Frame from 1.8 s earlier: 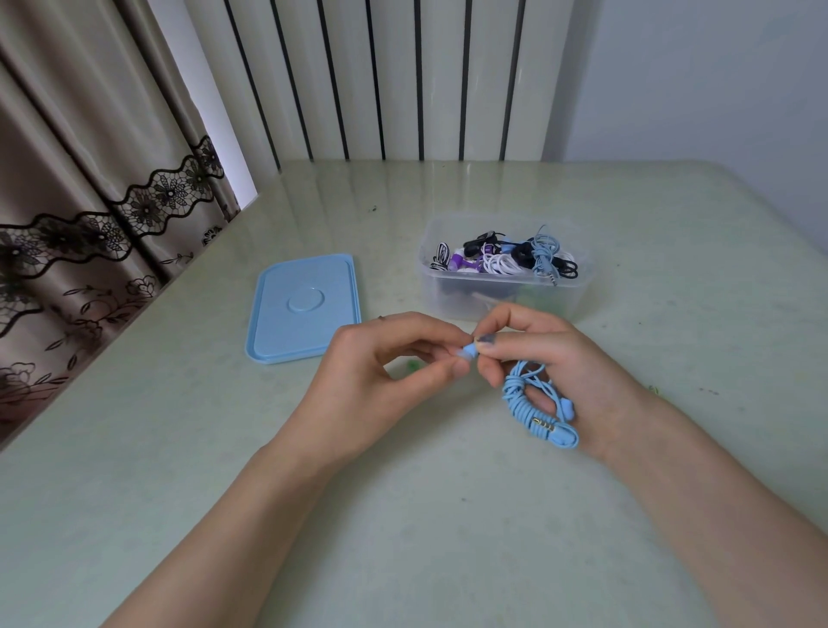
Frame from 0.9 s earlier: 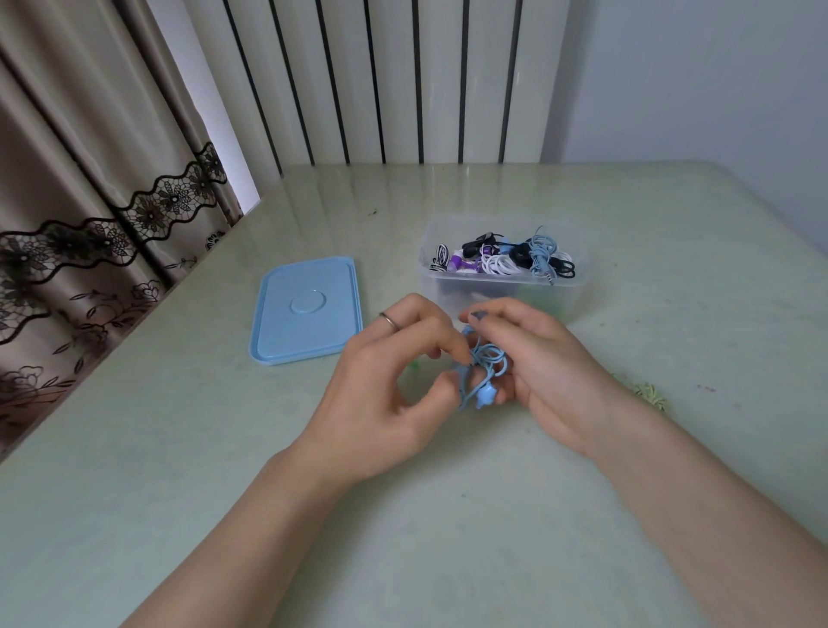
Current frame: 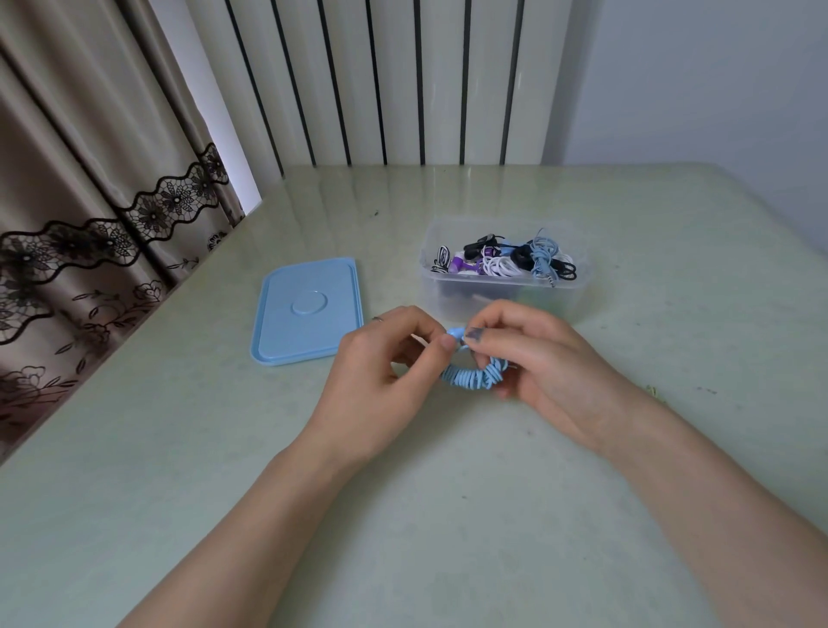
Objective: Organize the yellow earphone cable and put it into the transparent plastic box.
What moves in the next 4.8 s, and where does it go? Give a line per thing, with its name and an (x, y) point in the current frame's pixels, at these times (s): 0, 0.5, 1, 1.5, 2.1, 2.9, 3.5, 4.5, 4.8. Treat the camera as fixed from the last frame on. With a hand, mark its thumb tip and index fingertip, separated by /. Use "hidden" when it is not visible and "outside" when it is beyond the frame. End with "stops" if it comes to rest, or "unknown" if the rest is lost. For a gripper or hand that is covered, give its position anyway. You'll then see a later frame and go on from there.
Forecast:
light blue coiled earphones: (474, 372) (483, 375) (481, 373) (483, 374) (476, 376) (515, 378) (481, 328) (475, 258) (461, 257)
gray-blue bundled earphones: (543, 255) (543, 255) (543, 255) (543, 255) (543, 255) (543, 255) (543, 255) (553, 228) (556, 220)
left hand: (447, 337)/(444, 358) (400, 335)/(415, 326) (411, 341)/(423, 337) (442, 340)/(445, 339) (444, 349)/(449, 341) (459, 355)/(466, 343) (451, 304)/(446, 304) (471, 256)/(456, 265) (468, 242)/(470, 226)
right hand: (463, 340)/(469, 350) (465, 334)/(456, 351) (470, 327)/(465, 344) (471, 335)/(457, 321) (463, 337)/(459, 327) (478, 348)/(481, 340) (463, 275)/(447, 299) (542, 257)/(538, 255) (562, 207)/(552, 200)

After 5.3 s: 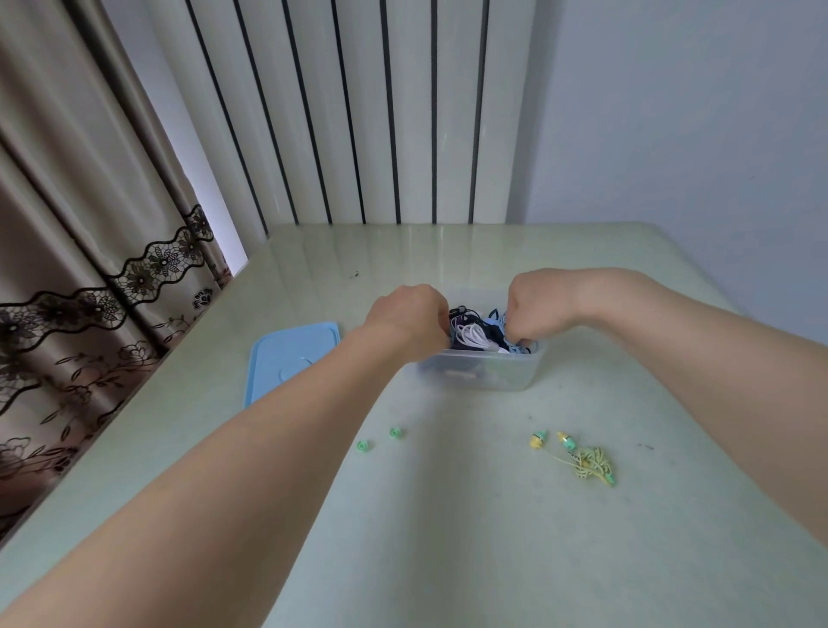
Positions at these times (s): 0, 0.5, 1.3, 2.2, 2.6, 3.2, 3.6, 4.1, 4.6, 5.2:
yellow earphones with green buds: (589, 461) (589, 461) (540, 440) (492, 454) (487, 454) (487, 452) (487, 454) (497, 461) (497, 467) (496, 454)
green ear tip: (364, 444) (364, 444) hidden (437, 383) (439, 383) (441, 382) (442, 383) (448, 395) (448, 401) (457, 384)
left hand: (433, 335)/(435, 338) (461, 317)/(471, 311) (353, 434)/(360, 441) (425, 385)/(432, 389) (435, 383)/(437, 396) (430, 385)/(433, 394) (436, 388)/(437, 384) (448, 402)/(455, 393) (442, 407)/(452, 399) (430, 388)/(426, 391)
right hand: (523, 332)/(532, 340) (530, 310)/(538, 321) (558, 436)/(551, 438) (464, 382)/(461, 383) (465, 384)/(459, 381) (465, 382)/(459, 381) (463, 383)/(459, 384) (466, 394)/(464, 389) (461, 404)/(464, 395) (473, 382)/(472, 379)

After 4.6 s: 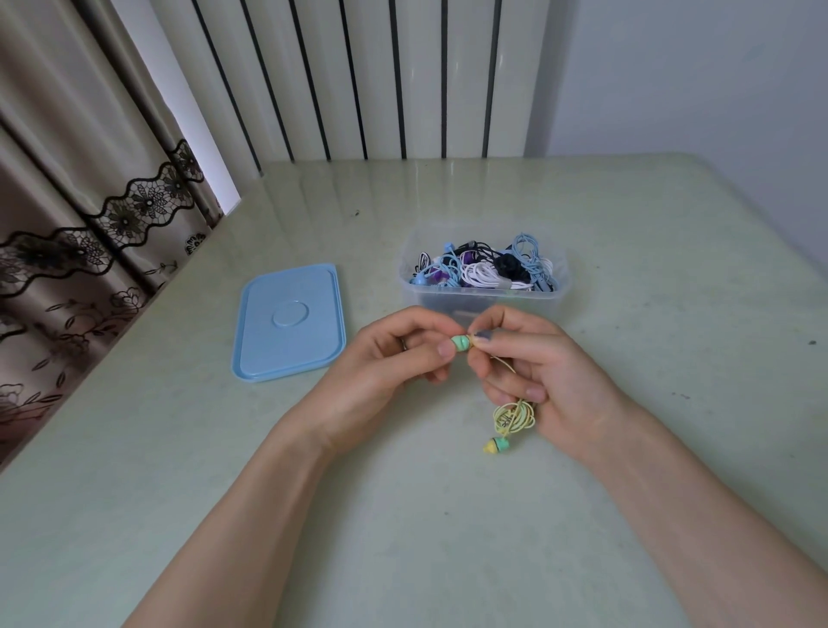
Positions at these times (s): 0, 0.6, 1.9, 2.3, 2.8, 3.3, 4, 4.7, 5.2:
yellow earphones with green buds: (512, 416) (511, 401) (492, 393) (485, 399) (487, 400) (482, 399) (500, 402) (507, 408) (501, 410)
green ear tip: (457, 343) (468, 326) hidden hidden hidden hidden hidden hidden hidden
green ear tip: hidden hidden hidden hidden (409, 383) (422, 362) (433, 360) (445, 363) (444, 362)
left hand: (450, 350)/(462, 340) (437, 329)/(432, 332) (443, 354)/(449, 379) (405, 327)/(421, 357) (403, 387)/(408, 381) (422, 368)/(421, 367) (432, 368)/(432, 359) (441, 370)/(445, 359) (443, 369)/(440, 359)
right hand: (472, 346)/(475, 336) (487, 324)/(485, 319) (462, 355)/(453, 343) (447, 365)/(449, 348) (444, 360)/(441, 350) (440, 360)/(435, 353) (452, 355)/(454, 347) (462, 362)/(463, 359) (460, 360)/(458, 358)

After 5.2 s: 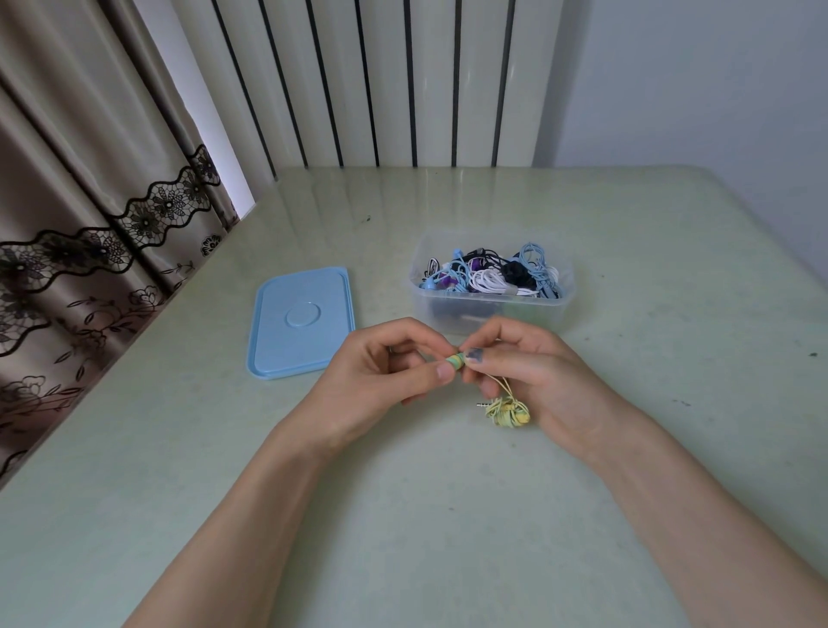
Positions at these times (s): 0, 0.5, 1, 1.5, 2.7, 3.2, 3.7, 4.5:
yellow earphones with green buds: (506, 410) (483, 400) (472, 306) (460, 261) (460, 261) (460, 261) hidden hidden
blue plastic lid: (301, 319) (301, 319) (301, 319) (301, 319) (308, 319) (468, 142) (485, 260) (484, 270)
left hand: (450, 369)/(448, 360) (430, 370)/(436, 363) (431, 303)/(444, 295) (418, 228)/(440, 212) (293, 329)/(259, 319) (406, 165)/(432, 138) (478, 289)/(505, 255) (444, 243)/(420, 204)
right hand: (467, 361)/(466, 359) (453, 383)/(443, 361) (467, 312)/(447, 296) (471, 237)/(463, 237) (332, 336)/(335, 354) (550, 24)/(521, 48) (547, 247)/(548, 243) (554, 263)/(562, 232)

